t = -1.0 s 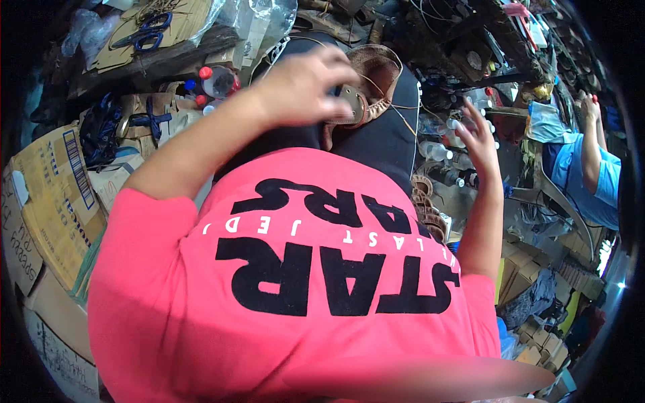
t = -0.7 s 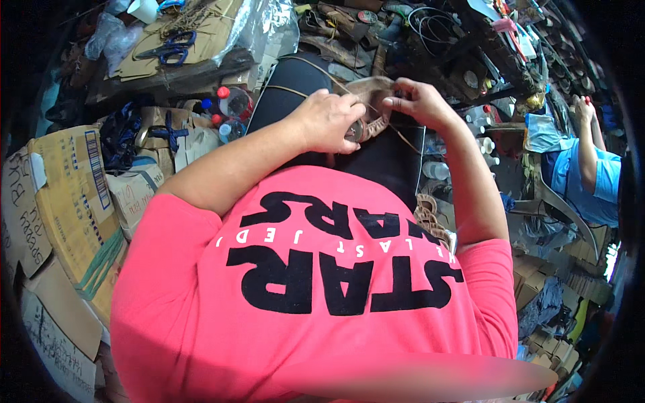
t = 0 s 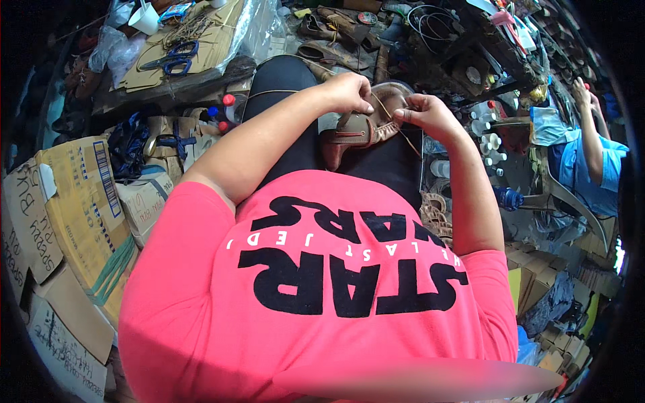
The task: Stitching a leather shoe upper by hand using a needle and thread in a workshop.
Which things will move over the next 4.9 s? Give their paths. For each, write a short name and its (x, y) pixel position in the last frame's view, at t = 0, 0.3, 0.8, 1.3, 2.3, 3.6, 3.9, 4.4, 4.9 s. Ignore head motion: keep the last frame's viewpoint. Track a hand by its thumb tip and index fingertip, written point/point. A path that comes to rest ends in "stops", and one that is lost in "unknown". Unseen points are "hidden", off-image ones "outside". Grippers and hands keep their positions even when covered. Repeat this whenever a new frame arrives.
tan stitching thread: (387, 113) (383, 111) (397, 106) (406, 121) (403, 112) (388, 118) (388, 116) (388, 115) (397, 114)
left hand: (370, 109)/(364, 99) (360, 114)/(348, 99) (397, 113)/(398, 100) (400, 111)/(399, 109) (395, 116)/(403, 115) (370, 114)/(380, 112) (368, 111)/(380, 109) (371, 114)/(383, 111) (376, 114)/(387, 116)
right hand: (395, 111)/(396, 108) (393, 109)/(394, 107) (401, 120)/(408, 122) (418, 137)/(416, 133) (409, 132)/(405, 123) (411, 141)/(400, 124) (414, 137)/(400, 124) (411, 138)/(398, 124) (407, 136)/(397, 123)

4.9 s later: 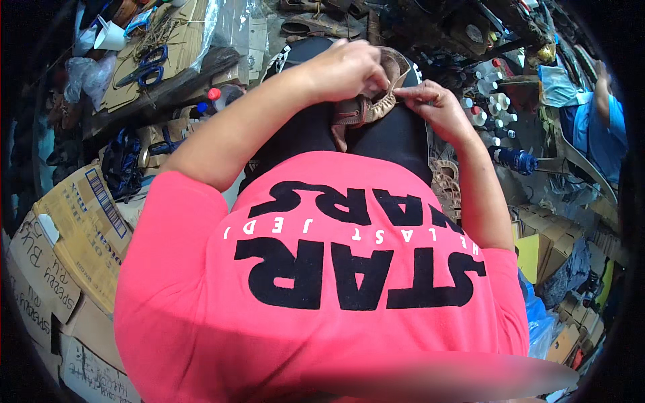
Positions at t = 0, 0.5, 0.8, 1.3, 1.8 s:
tan stitching thread: (394, 84) (393, 87) (386, 90) (409, 98) (391, 78)
metal stitching needle: (393, 94) (392, 94) (403, 96) (441, 98) hidden
left hand: (372, 85)/(384, 86) (379, 89)/(380, 83) (368, 85)/(361, 78) (377, 87)/(380, 83) (367, 85)/(368, 82)
right hand: (409, 106)/(396, 93) (395, 98)/(394, 91) (409, 101)/(412, 101) (447, 104)/(449, 105) (410, 97)/(407, 97)

